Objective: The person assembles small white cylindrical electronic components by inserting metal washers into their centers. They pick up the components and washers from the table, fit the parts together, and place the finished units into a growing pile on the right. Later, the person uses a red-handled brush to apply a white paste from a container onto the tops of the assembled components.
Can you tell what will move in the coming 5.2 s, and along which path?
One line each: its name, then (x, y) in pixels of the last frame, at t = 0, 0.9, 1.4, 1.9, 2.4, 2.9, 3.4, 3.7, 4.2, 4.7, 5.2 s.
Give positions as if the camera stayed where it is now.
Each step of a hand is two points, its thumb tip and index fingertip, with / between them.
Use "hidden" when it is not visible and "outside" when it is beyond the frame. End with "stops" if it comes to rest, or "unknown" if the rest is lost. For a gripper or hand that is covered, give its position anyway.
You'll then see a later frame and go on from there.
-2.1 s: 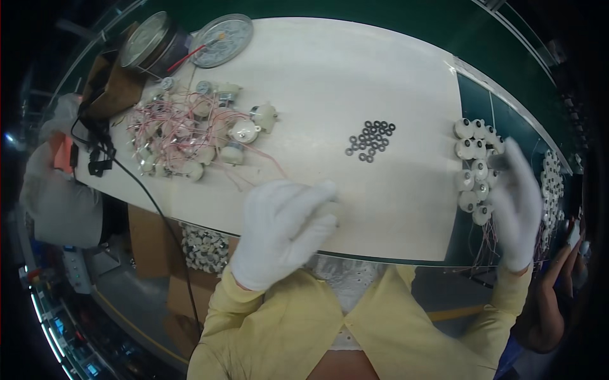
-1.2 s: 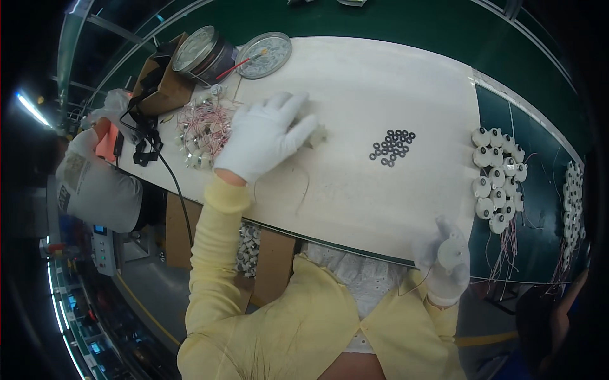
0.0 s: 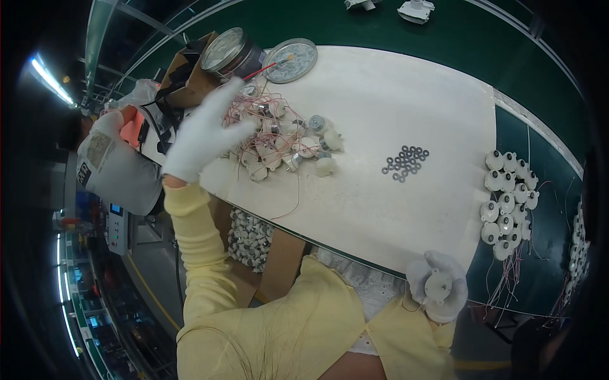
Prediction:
white geared motor with wires: (439, 286) (435, 290) (440, 293) (453, 297) (444, 210) (428, 183) (420, 181) (427, 203) (425, 203) (441, 236) (437, 234)
white geared motor with wires: (332, 140) (332, 140) (332, 140) (339, 166) (346, 192) (336, 188) (326, 185) (320, 183) stops
white geared motor with wires: (324, 166) (324, 166) (324, 166) hidden hidden hidden hidden hidden (353, 249) hidden hidden
dark metal washer: hidden hidden hidden hidden hidden hidden hidden (401, 195) (405, 190) (387, 205) (387, 205)
left hand: (251, 122)/(239, 79) (205, 68)/(194, 53) (205, 81)/(198, 57) (339, 174)/(345, 156) (339, 208)/(347, 190) (360, 217)/(365, 194) (364, 221)/(364, 212) (347, 269)/(352, 271) (357, 254)/(368, 234) (359, 251)/(373, 233) (363, 248)/(381, 228)
right hand: (464, 287)/(422, 253) (460, 292)/(416, 261) (469, 290)/(423, 272) (478, 290)/(443, 275) (446, 202)/(445, 186) (424, 193)/(430, 170) (426, 196)/(416, 170) (433, 216)/(427, 199) (424, 216)/(428, 198) (456, 211)/(430, 220) (443, 226)/(433, 215)

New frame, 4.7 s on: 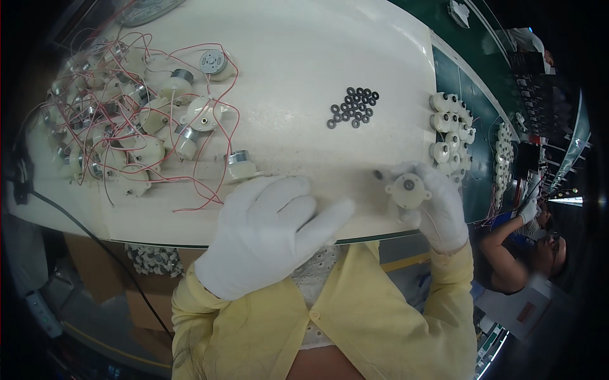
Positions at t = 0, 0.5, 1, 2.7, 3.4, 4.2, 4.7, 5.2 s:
white geared motor with wires: (408, 191) (408, 191) (484, 199) hidden hidden hidden hidden hidden
white geared motor with wires: (241, 166) (241, 166) (241, 166) hidden (283, 183) (301, 190) (302, 188) (296, 189)
white geared motor with wires: hidden hidden hidden (389, 217) (395, 178) (358, 171) (358, 175) (360, 179)
dark metal washer: (378, 175) (378, 175) (378, 175) (378, 175) (378, 175) (378, 175) (354, 171) (358, 173)
left hand: (313, 232)/(331, 209) (314, 226)/(336, 199) (306, 236)/(329, 202) (274, 177)/(285, 148) (271, 184)/(274, 139) (286, 199)/(289, 150) stops
right hand: (425, 164)/(385, 172) (419, 184)/(392, 168) (509, 183)/(478, 177) (360, 233)/(370, 190) (382, 180)/(398, 161) (374, 179)/(369, 157) (374, 186)/(367, 169) (373, 187)/(370, 170)

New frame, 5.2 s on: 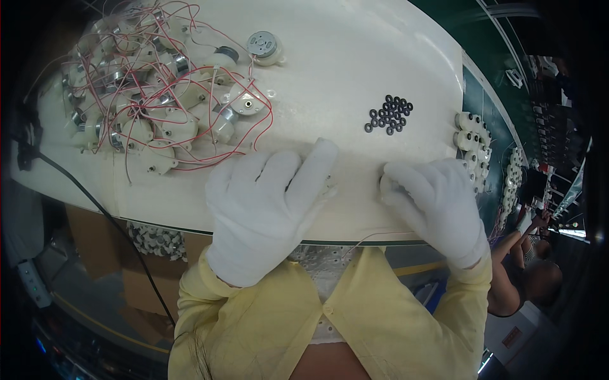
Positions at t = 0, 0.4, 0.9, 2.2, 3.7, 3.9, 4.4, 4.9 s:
white geared motor with wires: (326, 186) (314, 185) (295, 180) (426, 222) (405, 150) (431, 122) (428, 115) (425, 123)
white geared motor with wires: (390, 185) (416, 184) (434, 162) (459, 155) stops
dark metal washer: (383, 179) (427, 181) hidden hidden hidden hidden hidden hidden
left hand: (309, 194)/(323, 146) (306, 190)/(320, 143) (305, 184)/(316, 141) (382, 270)/(401, 206) (313, 185)/(323, 163) (318, 189)/(326, 162) (327, 199)/(327, 165) (326, 197)/(325, 166)
right hand: (396, 194)/(396, 177) (426, 198)/(429, 174) (426, 175)/(438, 147) (411, 270)/(428, 195) (404, 156)/(409, 133) (424, 133)/(428, 105) (426, 125)/(423, 97) (433, 131)/(427, 115)

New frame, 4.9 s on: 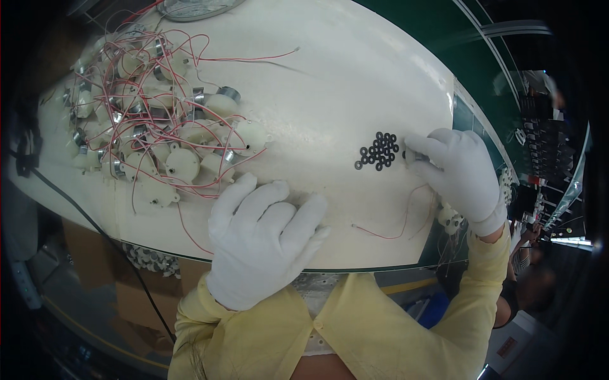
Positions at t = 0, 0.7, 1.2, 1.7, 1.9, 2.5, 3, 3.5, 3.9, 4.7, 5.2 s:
white geared motor with wires: (414, 155) (529, 213) (497, 239) (479, 157) (473, 160) (479, 171) stops
white geared motor with wires: hidden hidden (281, 213) (268, 208) (267, 212) (286, 227) (445, 219) (421, 202) (478, 226) (433, 166) (416, 149)
white geared motor with wires: (248, 138) (248, 138) (248, 138) (248, 138) (248, 138) (248, 138) (248, 138) (284, 173) (308, 196) hidden hidden
dark metal washer: (404, 154) (538, 210) (504, 177) (481, 160) (473, 154) hidden hidden hidden hidden hidden hidden
left hand: (317, 228)/(316, 200) (303, 224)/(310, 199) (283, 218)/(294, 193) (278, 212)/(288, 190) (276, 213)/(285, 191) (307, 237)/(303, 204) (364, 251)/(376, 215) (261, 135)/(256, 109) (301, 200)/(305, 174) (309, 217)/(307, 189) (310, 220)/(309, 188)
right hand: (421, 163)/(416, 148) (532, 214)/(507, 171) (514, 220)/(492, 224) (475, 147)/(470, 149) (477, 159)/(473, 150) (501, 174)/(508, 155) (420, 254)/(424, 190) (427, 204)/(423, 201) (512, 200)/(465, 230) (449, 155)/(425, 150) (418, 161)/(415, 137)

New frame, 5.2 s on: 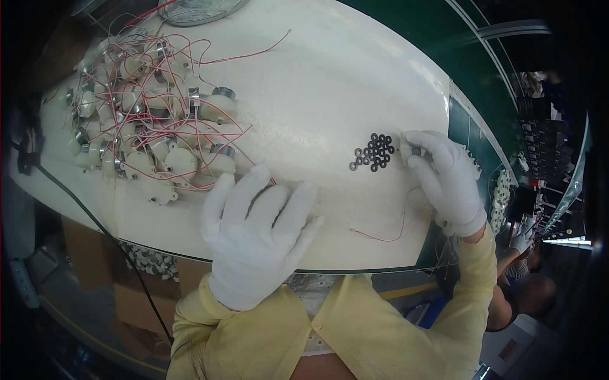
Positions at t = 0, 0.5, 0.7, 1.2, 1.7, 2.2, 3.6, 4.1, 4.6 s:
white geared motor with wires: (412, 150) (405, 156) (408, 166) (436, 202) (497, 224) (473, 182) hidden hidden hidden
white geared motor with wires: hidden hidden hidden hidden (285, 207) (281, 205) (459, 269) (424, 175) (408, 158)
white geared motor with wires: (221, 161) (221, 161) (221, 161) (221, 161) (221, 161) (221, 161) (221, 161) (263, 184) (279, 190)
dark metal washer: hidden (394, 155) (399, 165) (438, 200) hidden hidden hidden hidden hidden
left hand: (306, 221)/(305, 188) (305, 222)/(303, 190) (303, 222)/(303, 189) (300, 218)/(299, 188) (283, 213)/(289, 180) (276, 209)/(286, 179) (361, 275)/(370, 231) (249, 184)/(260, 157) (294, 204)/(304, 179)
right hand: (414, 162)/(410, 138) (414, 167)/(408, 151) (421, 174)/(415, 165) (454, 209)/(445, 181) (510, 217)/(491, 209) (481, 172)/(476, 182) (457, 305)/(445, 198) (428, 172)/(417, 153) (414, 167)/(408, 143)

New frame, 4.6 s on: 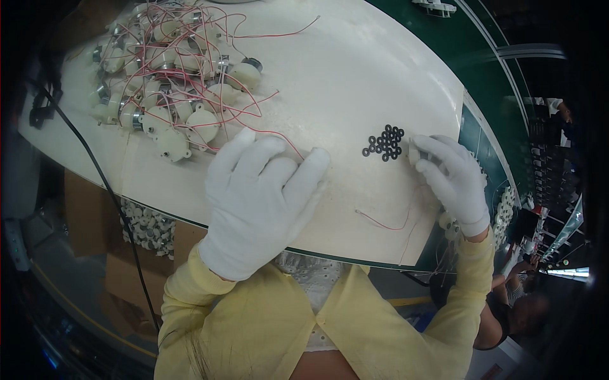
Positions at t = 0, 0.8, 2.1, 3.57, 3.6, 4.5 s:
white geared motor with wires: (418, 154) (418, 167) (493, 245) hidden hidden hidden
white geared motor with wires: (292, 164) (314, 176) (288, 167) (360, 216) (349, 228) (416, 167)
left hand: (303, 182)/(317, 155) (298, 184)/(310, 147) (289, 169)/(294, 131) (366, 242)/(350, 190) (372, 249)/(358, 197) (284, 132)/(286, 119)
right hand: (423, 164)/(419, 140) (427, 176)/(424, 163) (509, 237)/(487, 226) (400, 231)/(408, 203) (393, 232)/(401, 200) (417, 175)/(418, 148)

